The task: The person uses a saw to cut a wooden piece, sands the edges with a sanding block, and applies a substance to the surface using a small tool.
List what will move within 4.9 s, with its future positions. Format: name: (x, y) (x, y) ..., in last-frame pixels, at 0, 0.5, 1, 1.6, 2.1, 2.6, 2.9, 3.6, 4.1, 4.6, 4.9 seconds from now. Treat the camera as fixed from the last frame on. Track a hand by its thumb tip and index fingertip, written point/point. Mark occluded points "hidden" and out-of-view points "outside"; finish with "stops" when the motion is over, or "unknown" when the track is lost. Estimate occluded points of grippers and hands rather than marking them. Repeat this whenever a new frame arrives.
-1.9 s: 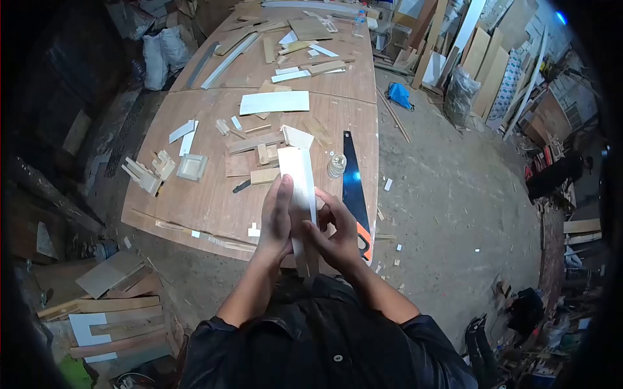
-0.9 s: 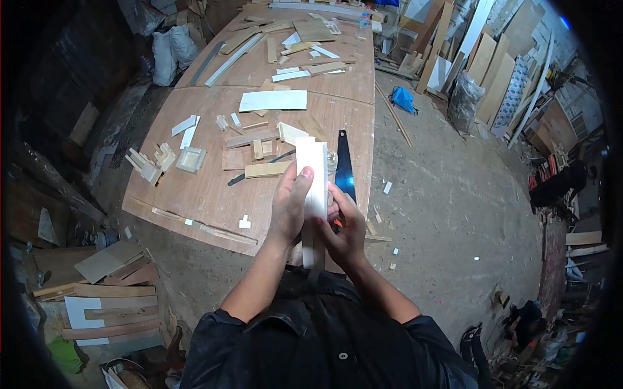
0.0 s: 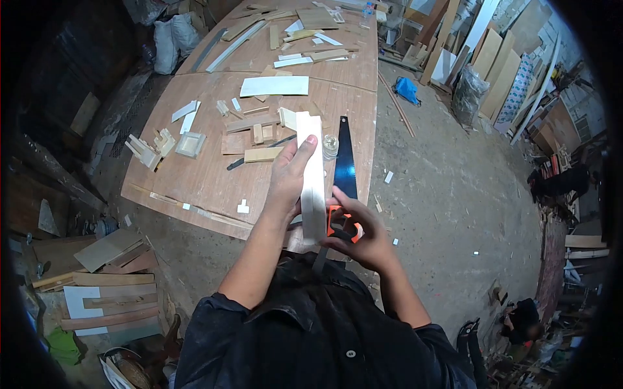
white-faced wooden strip: (313, 181) (340, 186) (358, 204) (397, 240) (406, 274) (397, 282) (391, 277) (365, 266) (375, 249) (398, 257) (371, 236)
white-faced wooden strip: (303, 178) (328, 184) (346, 201) (383, 235) (395, 268) (386, 278) (381, 272) (358, 261) (342, 261) (329, 218) (294, 184)
left hand: (311, 135)/(320, 145) (342, 141)/(347, 148) (365, 162)/(368, 168) (412, 212)/(406, 206) (418, 257)/(413, 249) (408, 265)/(407, 260) (405, 260)/(403, 257) (388, 254)/(386, 250) (370, 259)/(374, 254) (343, 202)/(348, 195) (309, 182)/(307, 164)
right hand: (325, 247)/(337, 186) (332, 256)/(346, 211) (346, 268)/(362, 229) (380, 292)/(395, 264) (423, 282)/(441, 249) (415, 268)/(413, 241) (413, 265)/(412, 239) (406, 246)/(404, 229) (407, 245)/(405, 232) (429, 268)/(426, 267) (399, 250)/(398, 248)

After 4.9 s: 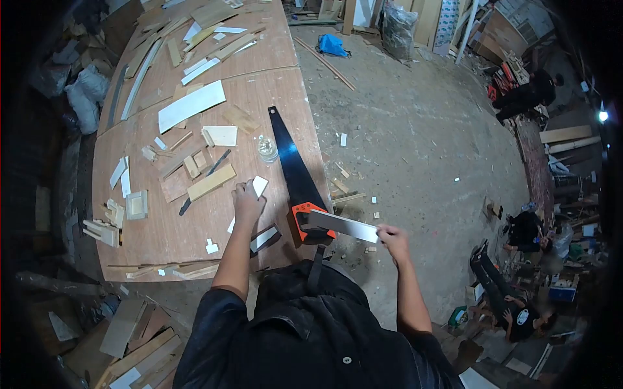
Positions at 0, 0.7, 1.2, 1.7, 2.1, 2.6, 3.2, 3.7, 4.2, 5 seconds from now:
hand saw with orange handle: (297, 175) (297, 175) (297, 175) (297, 175) (300, 174) (375, 189) (353, 182) (349, 184) stops
white-faced wooden strip: (345, 227) (291, 220) (303, 216) (290, 226) (291, 224) (316, 213) (320, 206) stops
left hand: (260, 197)/(250, 179) (319, 229)/(322, 203) (326, 232)/(330, 208) (311, 228)/(308, 206) (310, 228)/(305, 206) (340, 214)/(339, 197) (340, 209)/(341, 192) (340, 207)/(337, 195) stops
right hand: (378, 231)/(377, 229) (331, 207)/(330, 206) (335, 210)/(332, 212) (318, 236)/(315, 225) (315, 230)/(318, 221) (383, 240)/(388, 234) (375, 232)/(380, 226) (364, 232)/(369, 225) (358, 230)/(365, 225) (359, 223)/(363, 221)

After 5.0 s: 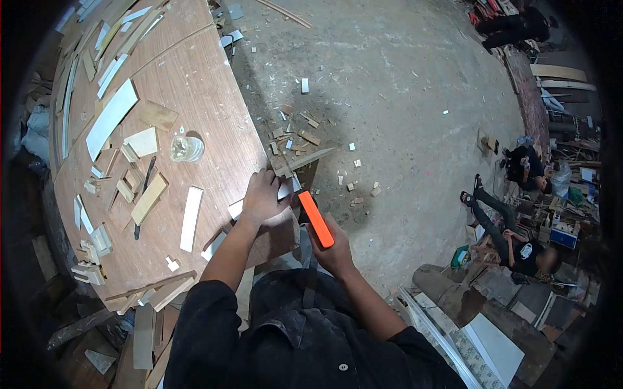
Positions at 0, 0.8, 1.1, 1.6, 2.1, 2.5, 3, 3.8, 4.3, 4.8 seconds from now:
hand saw with orange handle: (291, 172) (295, 176) (308, 204) (333, 250) (350, 255) (313, 205) (299, 191) (296, 182) (297, 182) (309, 189)
right hand: (309, 228)/(314, 223) (309, 234)/(317, 229) (322, 258)/(327, 254) (345, 312)/(352, 312) (368, 352)/(375, 351) (337, 264)/(344, 266) (323, 249)/(327, 247) (319, 251)/(326, 251) (319, 257)/(329, 259) (336, 271)/(346, 265)

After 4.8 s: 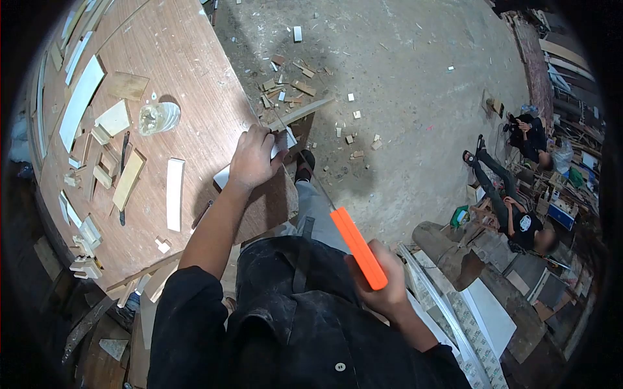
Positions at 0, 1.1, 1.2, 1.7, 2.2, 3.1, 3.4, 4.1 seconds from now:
hand saw with orange handle: (316, 179) (335, 196) (346, 216) (353, 153) (286, 125) (286, 132) (315, 188) (333, 185)
right hand: (345, 259)/(358, 251) (374, 286)/(385, 284) (388, 311)/(399, 310) (390, 270)/(395, 268) (318, 195)/(323, 187) (309, 199)/(315, 189) (338, 262)/(344, 259) (362, 262)/(371, 266)

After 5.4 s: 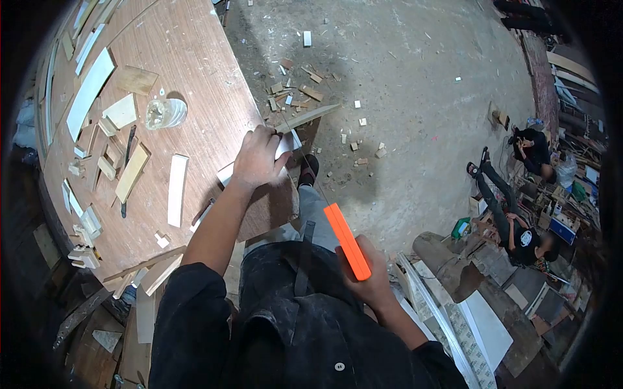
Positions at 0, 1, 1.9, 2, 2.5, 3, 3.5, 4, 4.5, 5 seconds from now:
hand saw with orange handle: (311, 172) (328, 181) (319, 165) (320, 166) (319, 164) (323, 167) (315, 161) (317, 162) (316, 166) (314, 153)
left hand: (286, 155)/(277, 139) (288, 154)/(279, 138) (287, 151)/(278, 139) (287, 151)/(277, 135) (286, 154)/(280, 136) (287, 151)/(278, 134) (285, 153)/(278, 134) (282, 142)/(274, 134) (267, 113)/(255, 110) (261, 119)/(260, 115)
right hand: (336, 252)/(348, 253) (363, 269)/(375, 266) (352, 254)/(366, 245) (349, 251)/(360, 242) (349, 256)/(365, 247) (351, 257)/(364, 238) (343, 244)/(354, 234) (339, 241)/(351, 232) (333, 250)/(339, 232) (336, 240)/(347, 226)

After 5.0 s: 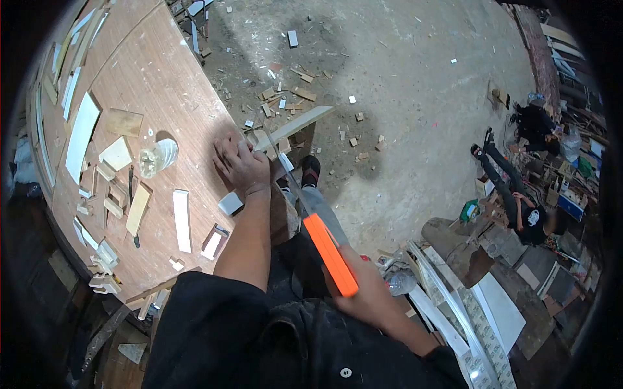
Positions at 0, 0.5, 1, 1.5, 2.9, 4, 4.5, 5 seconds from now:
hand saw with orange handle: (299, 194) (307, 208) (310, 207) (313, 209) (327, 210) (329, 211) (329, 205) (327, 200)
right hand: (325, 275)/(335, 261) (341, 297)/(349, 281) (347, 291)/(355, 280) (346, 283)/(354, 279) (369, 292)/(371, 276) (371, 289)/(371, 271) (376, 285)/(380, 270) (374, 281)/(370, 260)

